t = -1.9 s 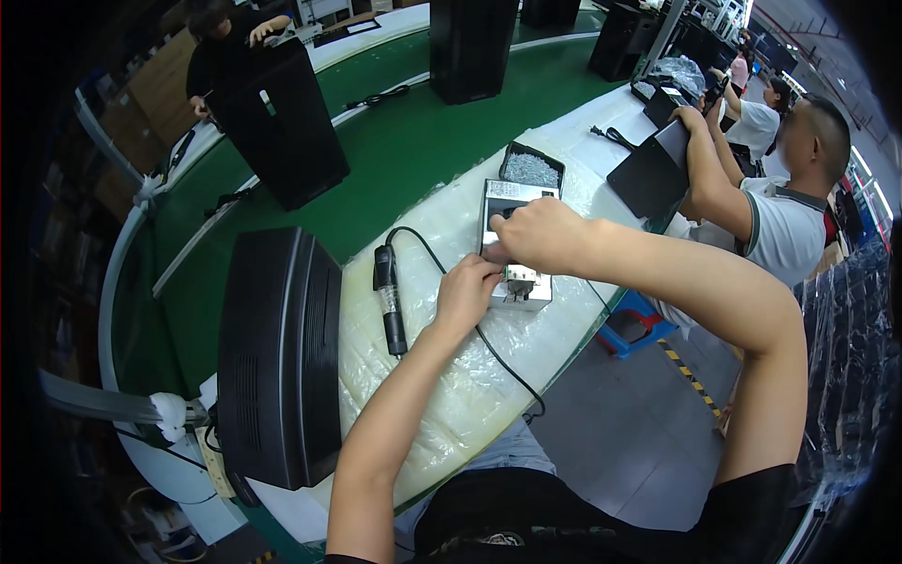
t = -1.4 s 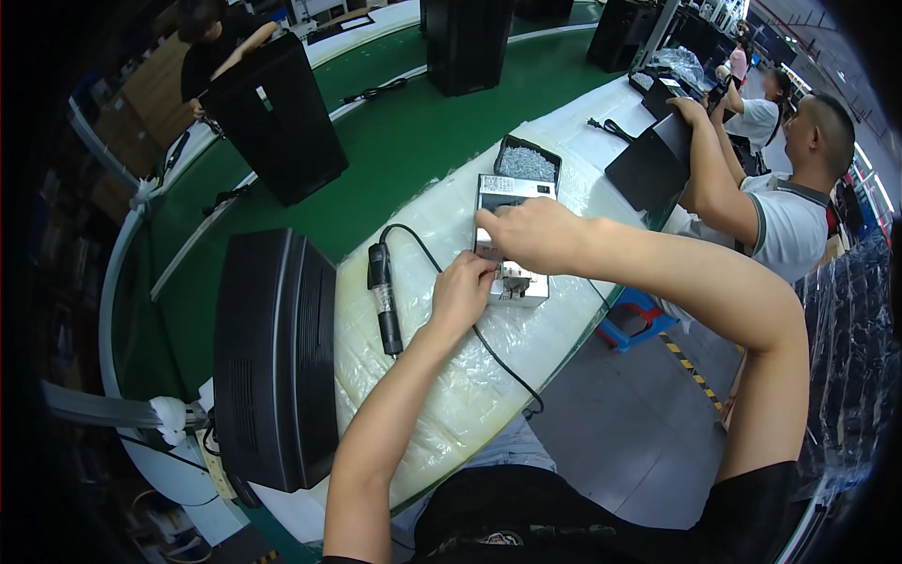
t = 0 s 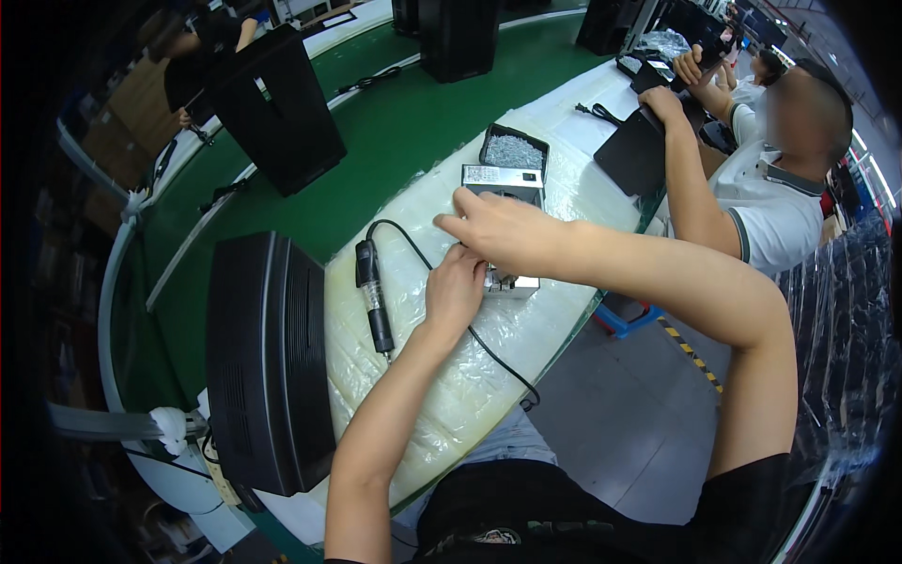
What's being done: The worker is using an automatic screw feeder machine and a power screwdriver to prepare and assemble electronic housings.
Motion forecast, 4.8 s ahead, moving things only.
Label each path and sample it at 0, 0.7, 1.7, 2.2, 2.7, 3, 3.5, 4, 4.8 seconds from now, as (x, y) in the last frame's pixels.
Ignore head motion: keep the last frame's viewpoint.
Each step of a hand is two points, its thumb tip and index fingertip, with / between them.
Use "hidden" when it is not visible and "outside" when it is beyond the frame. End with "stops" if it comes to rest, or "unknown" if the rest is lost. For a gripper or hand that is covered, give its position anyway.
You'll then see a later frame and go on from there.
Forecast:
small black-handled screwdriver: hidden hidden hidden (494, 230) (556, 234) (550, 235) (546, 234) hidden hidden
left hand: (481, 265)/(481, 259) (480, 264)/(482, 258) (480, 265)/(477, 263) (449, 295)/(444, 291) (446, 317)/(439, 313) (482, 287)/(484, 277) (494, 276)/(497, 261) (484, 273)/(492, 260) (528, 246)/(536, 214)
right hand: (466, 245)/(443, 220) (473, 245)/(466, 219) (492, 251)/(475, 239) (494, 241)/(496, 221) (549, 240)/(564, 233) (547, 243)/(560, 236) (543, 239)/(561, 234) (510, 230)/(529, 218) (539, 241)/(533, 233)

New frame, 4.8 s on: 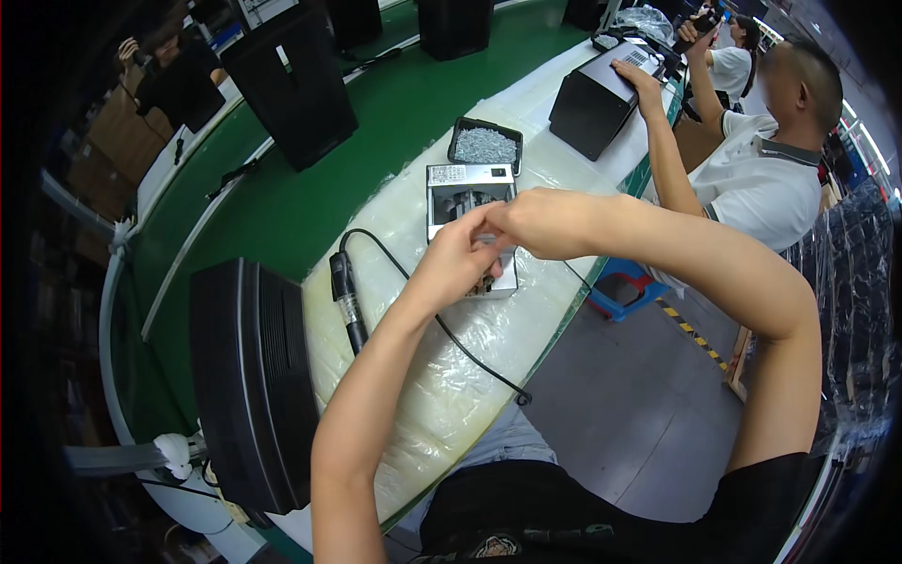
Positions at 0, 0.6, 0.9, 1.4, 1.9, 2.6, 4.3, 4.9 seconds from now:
left hand: (501, 246)/(508, 211) (511, 244)/(518, 233) (508, 243)/(512, 219) (514, 243)/(516, 207) (512, 245)/(512, 193) (508, 247)/(506, 185) stops
right hand: (511, 241)/(505, 232) (521, 238)/(527, 240) (520, 240)/(506, 231) (524, 233)/(500, 218) (517, 249)/(507, 226) (507, 250)/(504, 218) stops

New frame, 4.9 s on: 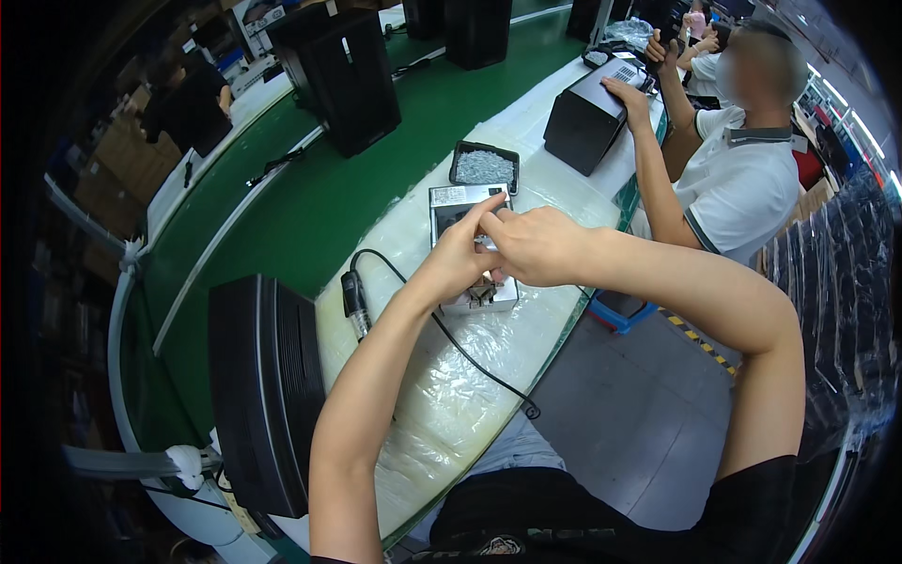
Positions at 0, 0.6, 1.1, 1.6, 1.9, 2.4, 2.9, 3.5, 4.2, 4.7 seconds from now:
small black-handled screwdriver: hidden hidden (515, 255) (543, 258) (534, 259) (529, 255) (516, 252) hidden hidden hidden
left hand: (501, 258)/(500, 200) (500, 257)/(499, 206) (496, 276)/(490, 277) (500, 280)/(499, 278) (500, 277)/(499, 278) (501, 279)/(500, 281) (497, 273)/(493, 278) (489, 280)/(487, 279) (455, 385)/(455, 381) (462, 387)/(461, 384)
right hand: (500, 258)/(496, 232) (497, 260)/(496, 226) (525, 256)/(527, 245) (547, 265)/(545, 250) (541, 265)/(537, 249) (539, 259)/(532, 246) (521, 250)/(514, 232) (547, 261)/(549, 253) (502, 272)/(508, 274) (503, 274)/(506, 273)

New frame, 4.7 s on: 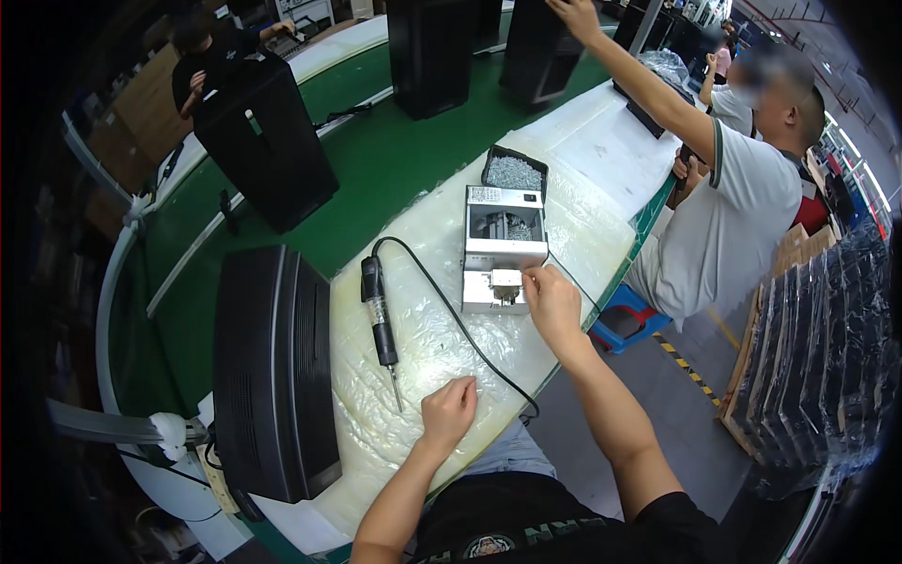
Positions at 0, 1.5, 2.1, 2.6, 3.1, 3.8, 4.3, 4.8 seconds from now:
left hand: (472, 384)/(472, 381) (475, 382)/(475, 379) (464, 388)/(463, 384) (471, 377)/(472, 372) (502, 310)/(504, 297) (499, 308)/(504, 290) (537, 270)/(536, 277) (536, 272)/(528, 272)
right hand: (527, 278)/(530, 278) (528, 277)/(531, 279) (445, 350)/(451, 348) (543, 310)/(540, 299) (565, 234)/(562, 226) (538, 246)/(531, 250) (536, 256)/(549, 247) (537, 276)/(533, 259)

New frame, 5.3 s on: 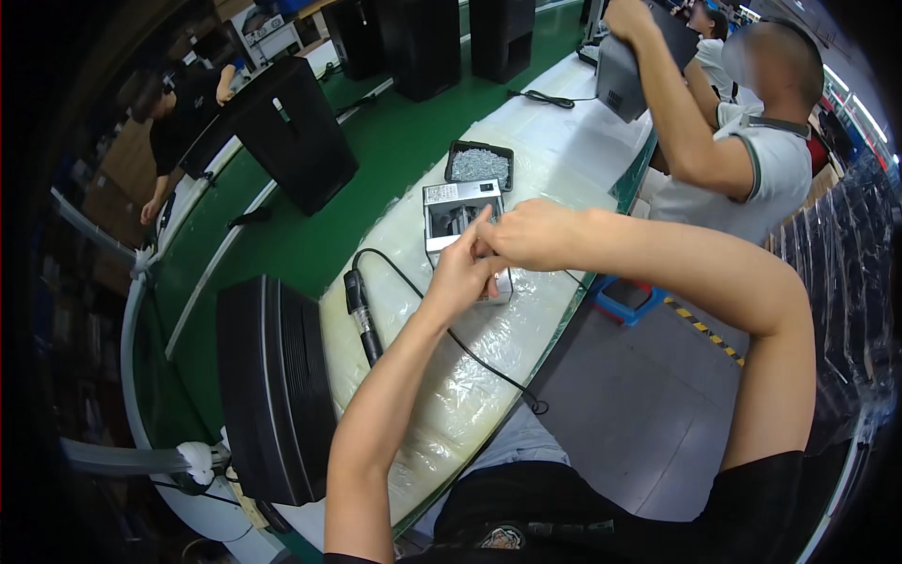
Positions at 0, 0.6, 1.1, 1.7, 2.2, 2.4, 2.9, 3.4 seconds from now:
left hand: (508, 260)/(489, 215) (499, 258)/(492, 201) (493, 260)/(489, 201) (503, 265)/(498, 211) (498, 267)/(501, 218) (503, 270)/(509, 221) (502, 258)/(503, 212) (503, 256)/(500, 204)

